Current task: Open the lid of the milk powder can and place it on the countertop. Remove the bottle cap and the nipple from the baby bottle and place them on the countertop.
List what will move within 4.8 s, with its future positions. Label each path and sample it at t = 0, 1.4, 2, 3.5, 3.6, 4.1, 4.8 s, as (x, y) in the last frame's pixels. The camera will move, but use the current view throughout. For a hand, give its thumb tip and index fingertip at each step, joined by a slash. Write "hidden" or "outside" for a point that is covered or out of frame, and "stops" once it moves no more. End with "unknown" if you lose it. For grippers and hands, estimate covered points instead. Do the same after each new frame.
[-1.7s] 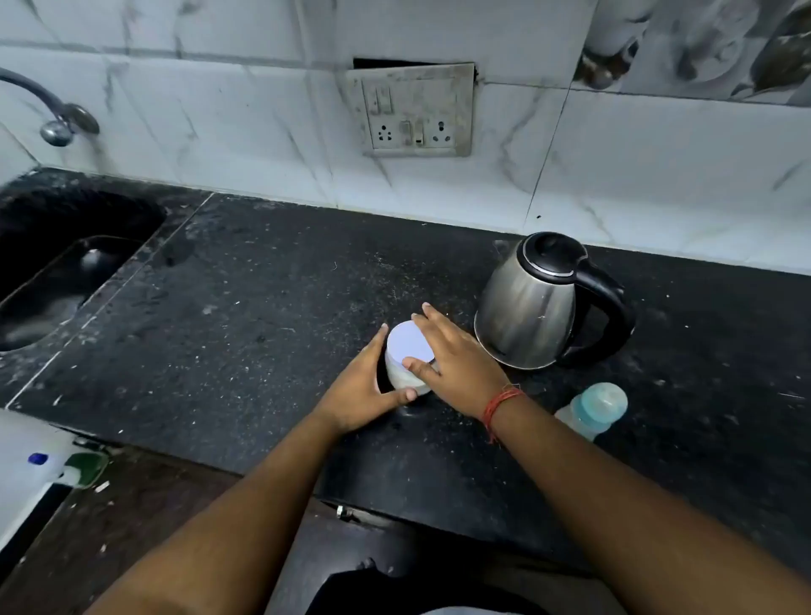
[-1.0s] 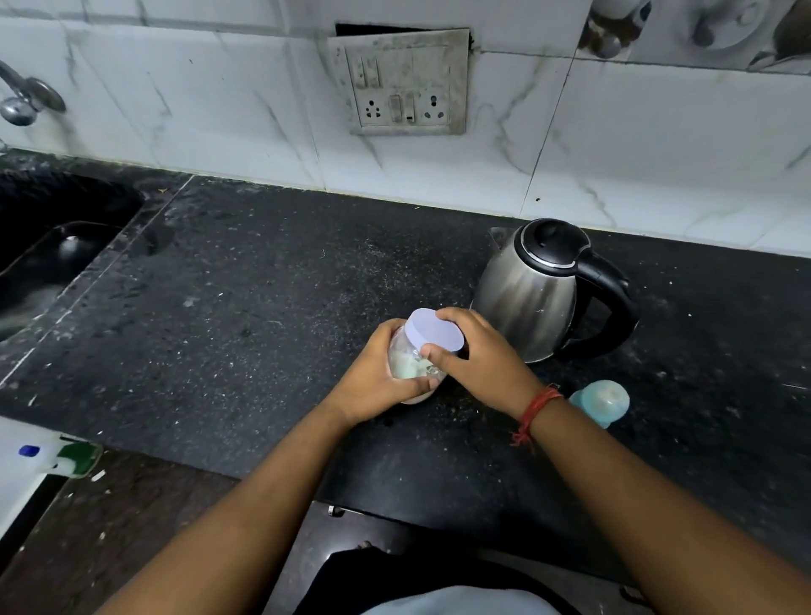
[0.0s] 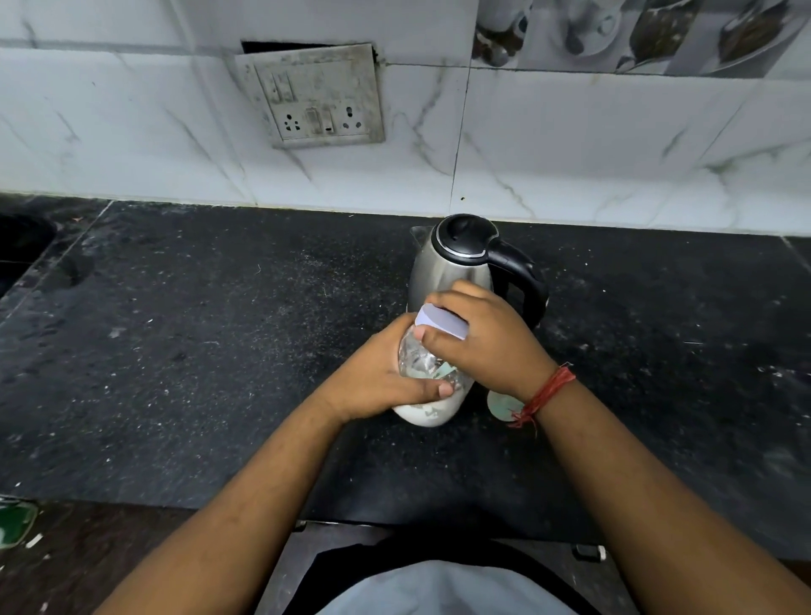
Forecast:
clear milk powder jar: (431, 378) (427, 352) (434, 344) (312, 353) (315, 353) (322, 354) (323, 353)
lavender jar lid: (442, 322) (437, 298) (446, 292) (386, 371) stops
mint green measuring scoop: (442, 370) (434, 337) (436, 331) (311, 336) (317, 336) (330, 338) (331, 338)
left hand: (451, 386)/(439, 324) (444, 351)/(421, 300) (454, 349)/(428, 293) (333, 374)/(296, 332) (334, 376)/(301, 327) (334, 385)/(317, 330) (296, 336)/(270, 301)
right hand: (418, 328)/(423, 315) (422, 305)/(429, 279) (436, 291)/(433, 267) (372, 395)/(392, 341) (371, 395)/(389, 340) (377, 396)/(390, 338) (385, 386)/(391, 336)

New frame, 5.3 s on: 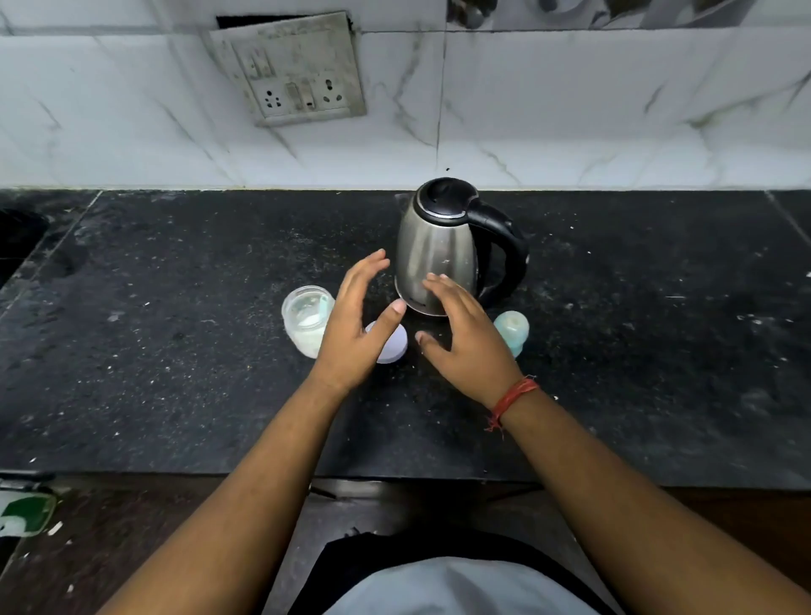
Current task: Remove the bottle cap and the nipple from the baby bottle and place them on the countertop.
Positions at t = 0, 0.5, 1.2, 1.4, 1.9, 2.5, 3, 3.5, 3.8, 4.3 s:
clear baby bottle: (495, 359) (495, 359) (477, 357) (467, 351) (445, 344) (428, 344) (438, 355) (439, 353) (447, 334) (457, 324)
clear bottle cap: (512, 327) (510, 326) (505, 308) (495, 295) (486, 289) (515, 302) (521, 353) hidden hidden hidden
nipple with blue ring: (511, 340) (511, 340) (492, 328) (483, 317) (472, 314) (434, 298) (452, 323) (454, 311) (473, 296) (481, 283)
left hand: (402, 300)/(392, 264) (493, 342)/(480, 317) (499, 358)/(489, 325) (498, 351)/(478, 319) (476, 340)/(470, 313) (446, 333)/(441, 304) (466, 356)/(453, 322) (465, 345)/(456, 316) (475, 326)/(460, 297) (480, 325)/(462, 293)
right hand: (420, 333)/(424, 282) (505, 327)/(515, 292) (491, 321)/(503, 305) (480, 297)/(489, 298) (464, 283)/(476, 305) (496, 294)/(509, 282) (510, 362)/(521, 330) (481, 315)/(494, 312) (443, 304)/(464, 298) (452, 283)/(469, 288)

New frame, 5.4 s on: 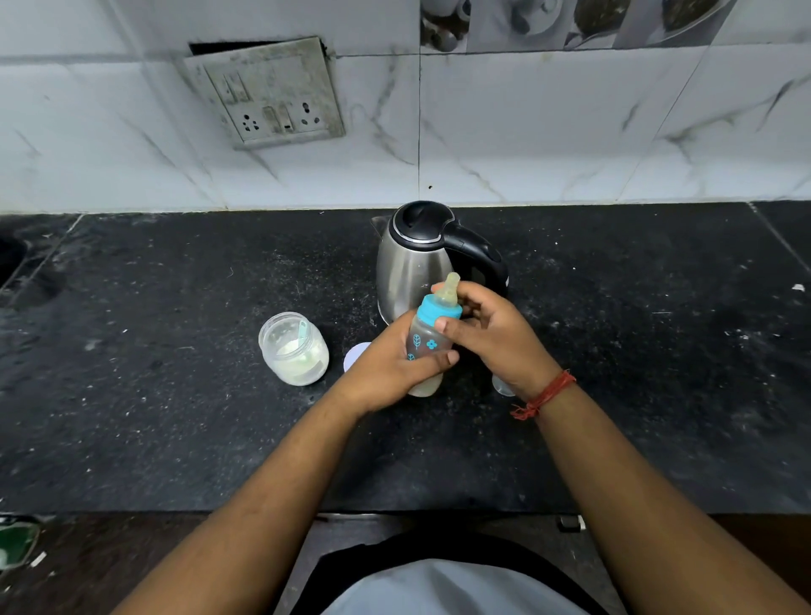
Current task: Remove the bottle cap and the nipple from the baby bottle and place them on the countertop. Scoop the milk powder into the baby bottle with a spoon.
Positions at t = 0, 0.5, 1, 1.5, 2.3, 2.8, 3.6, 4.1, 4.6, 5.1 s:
clear baby bottle: (427, 353) (424, 347) (421, 346) (428, 343) (459, 364) (458, 367) (447, 374) stops
nipple with blue ring: (441, 306) (437, 303) (434, 309) (461, 290) (551, 349) (546, 378) stops
left hand: (454, 355)/(451, 322) (451, 351)/(437, 314) (450, 353)/(430, 314) (452, 360)/(437, 323) (470, 384)/(468, 344) (464, 387)/(463, 349) (458, 363)/(432, 318) (397, 335)/(372, 286) (287, 341)/(254, 297) (309, 367)/(287, 321)
right hand: (436, 323)/(432, 291) (433, 318)/(436, 295) (440, 316)/(440, 288) (459, 302)/(454, 277) (543, 364)/(548, 333) (543, 394)/(543, 365) (545, 366)/(562, 317) (463, 317)/(476, 261) (319, 338)/(322, 295) (303, 338)/(305, 314)

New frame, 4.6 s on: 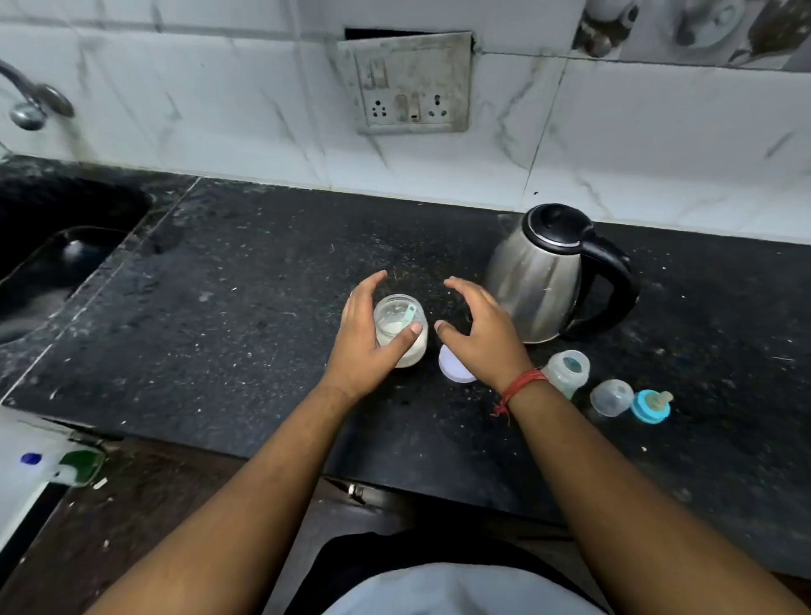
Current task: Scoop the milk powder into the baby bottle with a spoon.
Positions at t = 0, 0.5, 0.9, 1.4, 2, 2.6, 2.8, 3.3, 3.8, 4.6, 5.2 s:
clear milk powder jar: (400, 330) (403, 329) (434, 321) (490, 323) (483, 319) (471, 315) (472, 315) (474, 313) (472, 314) (463, 318) (459, 319)
mint green measuring scoop: (408, 316) (410, 317) (432, 320) (490, 318) (481, 314) (473, 326) (473, 328) (474, 330) (482, 325) (472, 322) (470, 326)
left hand: (418, 322)/(384, 275) (420, 351)/(400, 303) (454, 347)/(429, 291) (520, 355)/(489, 293) (514, 347)/(475, 289) (495, 344)/(464, 285) (495, 343)/(466, 284) (496, 341)/(466, 282) (495, 342)/(457, 286) (485, 347)/(452, 289) (481, 349)/(446, 291)
right hand: (440, 324)/(445, 283) (417, 322)/(417, 299) (451, 319)/(444, 298) (515, 330)/(518, 315) (510, 328)/(511, 321) (506, 334)/(507, 338) (504, 345)/(506, 344) (500, 333)/(496, 336) (506, 322)/(503, 319) (497, 339)/(501, 340) (498, 318)/(489, 318)

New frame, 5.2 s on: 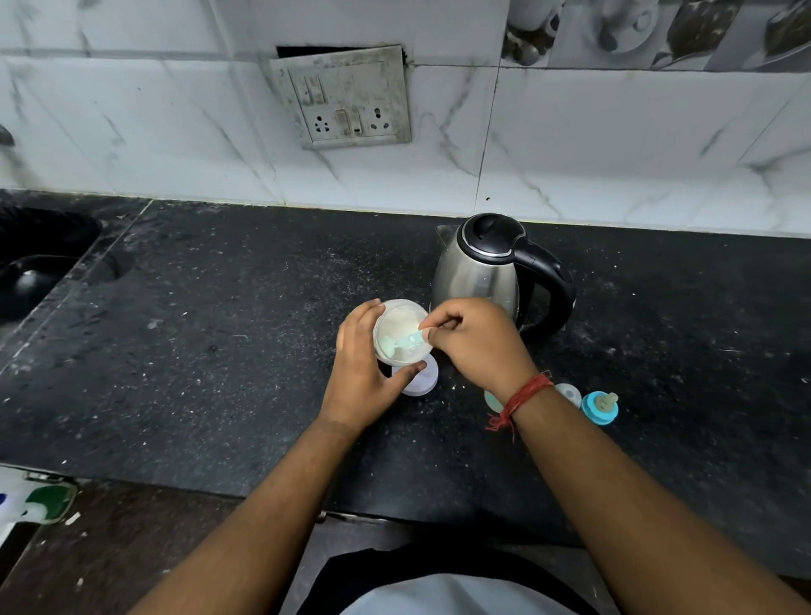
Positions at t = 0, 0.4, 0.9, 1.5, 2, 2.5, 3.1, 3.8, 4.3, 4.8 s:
clear milk powder jar: (400, 334) (383, 332) (354, 345) stops
clear baby bottle: (494, 399) (494, 399) (494, 399) (494, 399) (494, 399) (519, 386) (477, 362) (448, 350) (450, 344) (474, 367)
mint green measuring scoop: (408, 341) (416, 325) (409, 324) (419, 314) (513, 305) (549, 341) (516, 339) (466, 342) (470, 334) (503, 329)
left hand: (421, 364)/(383, 307) (408, 358)/(367, 309) (378, 364)/(337, 325) (359, 329)/(325, 301) (480, 369)/(452, 320) (528, 404)/(513, 354) (490, 378)/(476, 343) (469, 364)/(447, 328) (471, 359)/(450, 322) (484, 382)/(473, 348)
right hand: (432, 333)/(421, 333) (448, 334)/(441, 326) (441, 338)/(435, 330) (449, 330)/(445, 323) (552, 327)/(548, 317) (597, 361)/(591, 352) (563, 352)/(553, 345) (492, 344)/(491, 348) (502, 336)/(500, 340) (547, 341)/(540, 336)

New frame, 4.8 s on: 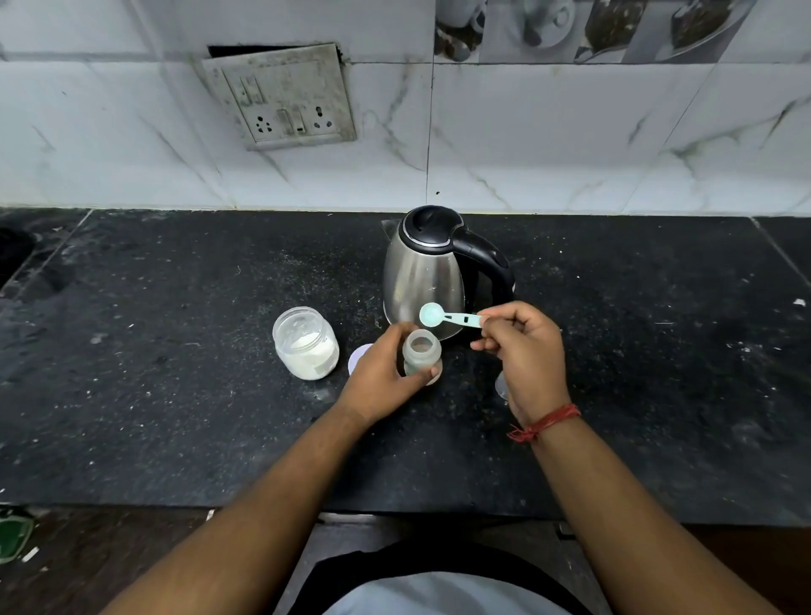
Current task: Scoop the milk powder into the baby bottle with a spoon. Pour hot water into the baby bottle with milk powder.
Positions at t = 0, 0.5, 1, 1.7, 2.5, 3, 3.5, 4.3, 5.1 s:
clear baby bottle: (422, 355) (439, 368) (436, 366) (436, 366) (436, 366) (436, 366) (439, 368) (399, 338) (359, 270)
mint green measuring scoop: (449, 317) (460, 332) (414, 310) (313, 332) (304, 329) (304, 329) (304, 329) (304, 329) hidden
steel electric kettle: (433, 271) (433, 271) (433, 271) (433, 271) (433, 271) (433, 271) (433, 271) (432, 283) (465, 266)
left hand: (435, 370)/(422, 337) (449, 386)/(443, 349) (387, 347)/(380, 314) (261, 331)/(253, 300) (297, 339)/(292, 305) (421, 371)/(402, 324) (454, 391)/(438, 339) (418, 349)/(405, 320) (377, 286)/(353, 245)
right hand: (487, 325)/(478, 320) (499, 338)/(491, 334) (450, 319)/(443, 312) (318, 321)/(317, 320) (334, 303)/(333, 301) (477, 273)/(473, 257) (484, 292)/(504, 266) (466, 300)/(475, 303) (512, 269)/(519, 261)

